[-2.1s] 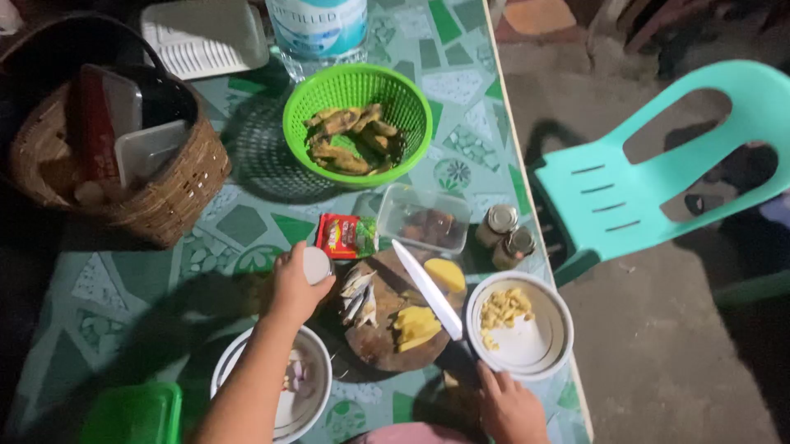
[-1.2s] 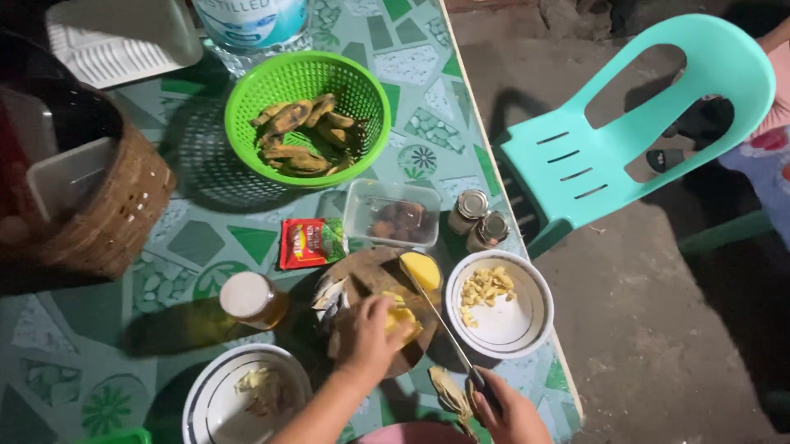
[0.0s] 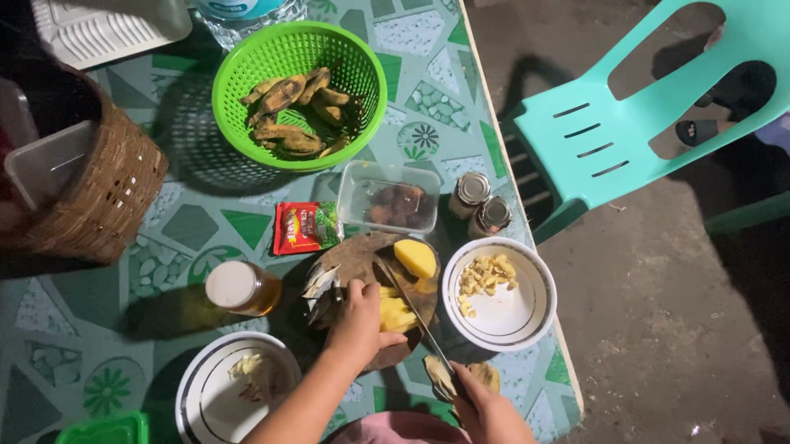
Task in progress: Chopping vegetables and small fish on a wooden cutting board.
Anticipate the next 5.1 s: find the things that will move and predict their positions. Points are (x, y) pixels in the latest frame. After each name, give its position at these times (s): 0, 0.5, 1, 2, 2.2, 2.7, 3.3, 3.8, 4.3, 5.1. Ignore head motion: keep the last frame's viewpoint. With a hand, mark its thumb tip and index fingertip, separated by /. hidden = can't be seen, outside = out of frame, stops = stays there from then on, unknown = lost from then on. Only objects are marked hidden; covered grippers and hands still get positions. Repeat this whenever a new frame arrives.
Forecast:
kitchen knife with black handle: (428, 335) (422, 327) (426, 325) (431, 327) (427, 331) (419, 334) (411, 326) (409, 314) (410, 319) (436, 341)
bunch of cut potato pieces: (394, 313) (396, 311) (397, 308) (398, 304) (400, 305) (398, 303) (400, 301) (402, 292) (406, 291) (399, 277)
left hand: (404, 340)/(379, 287) (405, 338)/(387, 287) (407, 336)/(396, 284) (409, 334)/(383, 277) (407, 332)/(384, 282) (389, 323)/(376, 284) (397, 323)/(376, 276) (392, 317)/(372, 281) (394, 318)/(375, 273) (401, 313)/(422, 298)
right hand: (457, 403)/(451, 362) (449, 396)/(445, 356) (450, 399)/(450, 354) (454, 391)/(453, 351) (450, 410)/(448, 360) (444, 408)/(441, 361) (439, 391)/(435, 343) (442, 395)/(439, 340) (436, 387)/(433, 340) (487, 412)/(463, 362)

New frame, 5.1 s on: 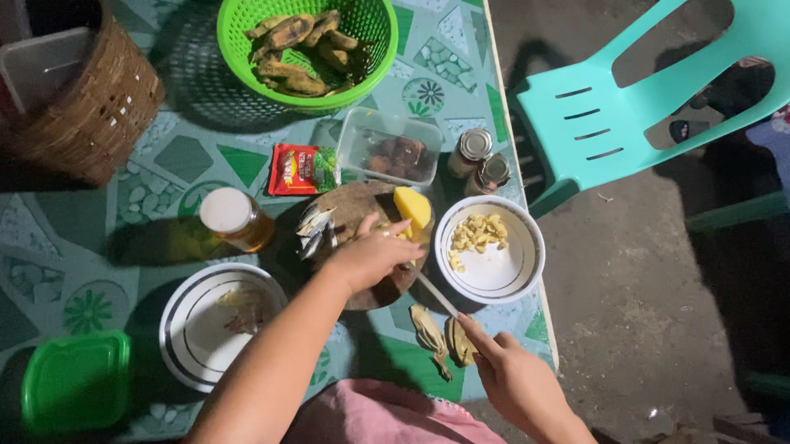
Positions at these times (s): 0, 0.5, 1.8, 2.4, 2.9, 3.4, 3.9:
kitchen knife with black handle: (434, 292) (433, 290) (401, 268) (402, 267) (397, 276) (403, 281) (399, 272)
bunch of cut potato pieces: (400, 237) (389, 255) (401, 243) stops
left hand: (402, 267)/(423, 254) (390, 270)/(382, 218) (393, 272)/(374, 231) (382, 275)/(372, 256) (376, 258)/(375, 255) (384, 270)/(374, 251) (383, 272)/(377, 249)
right hand: (478, 360)/(459, 313) (464, 361)/(460, 316) (425, 331)/(421, 287) (429, 339)/(427, 288) (425, 344)/(419, 299) (431, 343)/(424, 299) (425, 332)/(422, 289)

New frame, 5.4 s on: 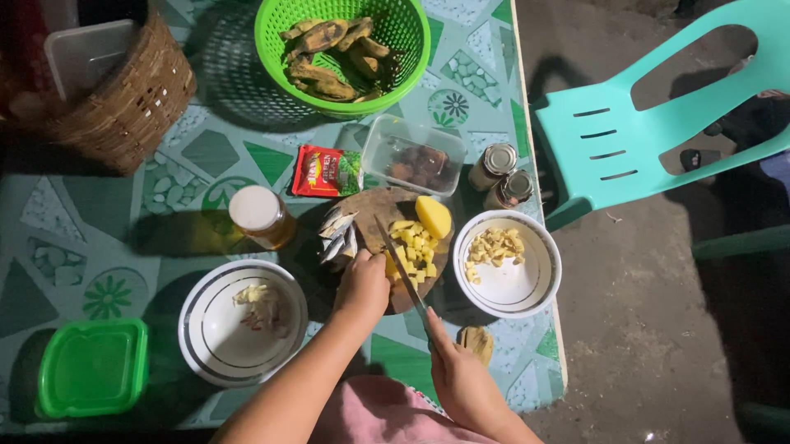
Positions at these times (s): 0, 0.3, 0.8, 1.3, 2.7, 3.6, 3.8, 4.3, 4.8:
kitchen knife with black handle: (410, 286) (406, 284) (410, 276) (404, 286) (506, 313) (450, 282) (439, 289) (443, 278) (428, 289)
left hand: (380, 275)/(382, 270) (385, 277)/(381, 273) (390, 278)/(384, 263) (377, 276)/(375, 266) (405, 231)/(399, 221) (414, 242)/(407, 228) (422, 241)/(416, 235) (429, 286)/(404, 207) (441, 275)/(406, 206)
right hand: (434, 358)/(433, 310) (431, 356)/(426, 311) (433, 338)/(430, 296) (430, 356)/(428, 311) (549, 388)/(538, 342) (473, 331)/(472, 302) (464, 332)/(456, 301) (462, 337)/(464, 300) (437, 321)/(438, 289)

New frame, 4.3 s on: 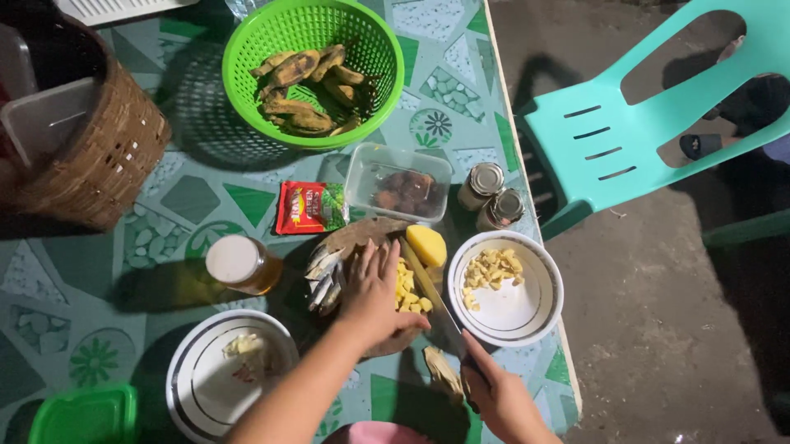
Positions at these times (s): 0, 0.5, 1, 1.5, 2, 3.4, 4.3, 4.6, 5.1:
kitchen knife with black handle: (441, 311) (426, 322) (412, 311) (411, 305) (523, 321) (430, 315) (456, 326) (532, 318) (538, 311)
bunch of cut potato pieces: (407, 287) (400, 279) (389, 268) (391, 266) (507, 286) (493, 287) (493, 287) (472, 275) (509, 293)
left hand: (426, 322)/(393, 241) (438, 309)/(395, 239) (411, 279)/(404, 264) (407, 270)/(403, 260) (517, 287)/(514, 273) (428, 308)/(386, 247) (454, 273)/(455, 261) (515, 272)/(516, 253) (406, 282)/(396, 259)
right hand: (465, 373)/(465, 333) (438, 357)/(437, 321) (422, 346)/(422, 311) (419, 345)/(419, 308) (533, 380)/(544, 341) (450, 360)/(449, 320) (460, 359)/(461, 320) (541, 373)/(543, 338) (561, 377)/(563, 340)

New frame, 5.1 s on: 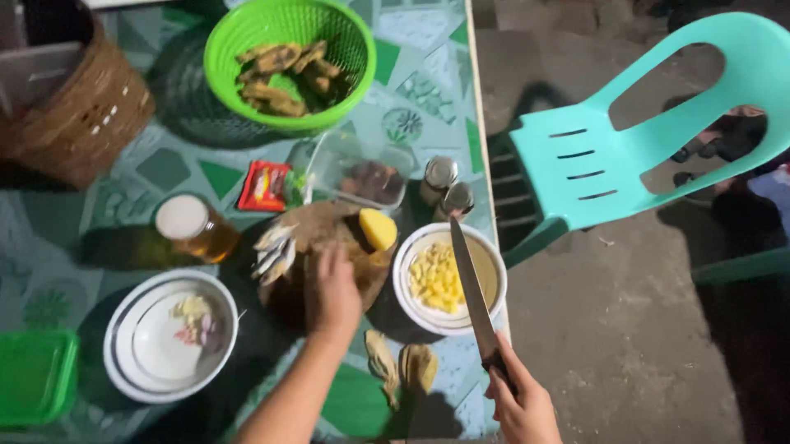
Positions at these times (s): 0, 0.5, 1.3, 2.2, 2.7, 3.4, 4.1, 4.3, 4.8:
kitchen knife with black handle: (478, 311) (423, 312) (441, 295) (479, 289) (473, 284) (494, 293) (460, 294) (449, 287) (379, 289)
peeled potato half: (378, 228) (378, 228) (378, 228) (378, 228) (378, 228) (378, 228) (378, 228) (384, 228) (343, 251)
left hand: (348, 265)/(341, 244) (360, 274)/(350, 250) (353, 337)/(361, 325) (341, 280)/(332, 258) (340, 263)/(338, 247) (343, 247)/(330, 221) (411, 257)/(401, 212) (398, 253)/(391, 218) (317, 242)/(301, 225)
right hand: (490, 376)/(499, 341) (451, 387)/(451, 342) (455, 351)/(462, 317) (490, 344)/(497, 313) (485, 340)/(493, 309) (501, 350)/(512, 320) (476, 354)/(482, 316) (460, 345)/(466, 310) (392, 340)/(397, 302)

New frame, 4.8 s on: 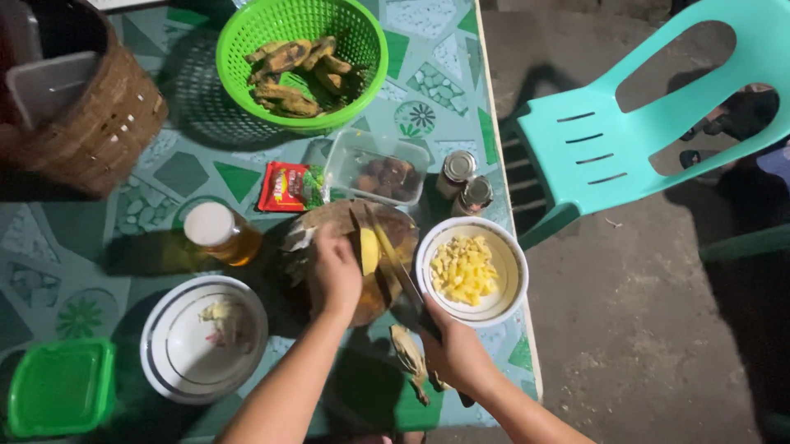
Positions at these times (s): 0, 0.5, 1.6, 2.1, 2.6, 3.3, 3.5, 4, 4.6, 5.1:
kitchen knife with black handle: (407, 286) (382, 274) (384, 291) (372, 274) (379, 279) (363, 268) (365, 284) (371, 278) (367, 271) (370, 280)
peeled potato half: (368, 250) (347, 257) (369, 261) (365, 257) (367, 257) (370, 258) (370, 260) (366, 254) stops
left hand: (341, 242)/(323, 227) (362, 263)/(353, 233) (353, 240)/(363, 248) (351, 261)/(352, 260) (355, 260)/(354, 252) (356, 269)/(350, 253) (351, 254)/(356, 262) (342, 247)/(355, 254) (346, 266)/(346, 268) (342, 248)/(345, 266)
right hand: (425, 337)/(427, 299) (401, 328)/(397, 290) (399, 333)/(396, 289) (403, 345)/(399, 292) (392, 322)/(391, 282) (387, 341)/(384, 286) (385, 330)/(377, 280) (387, 332)/(390, 289) (391, 332)/(386, 284) (393, 329)/(388, 283)

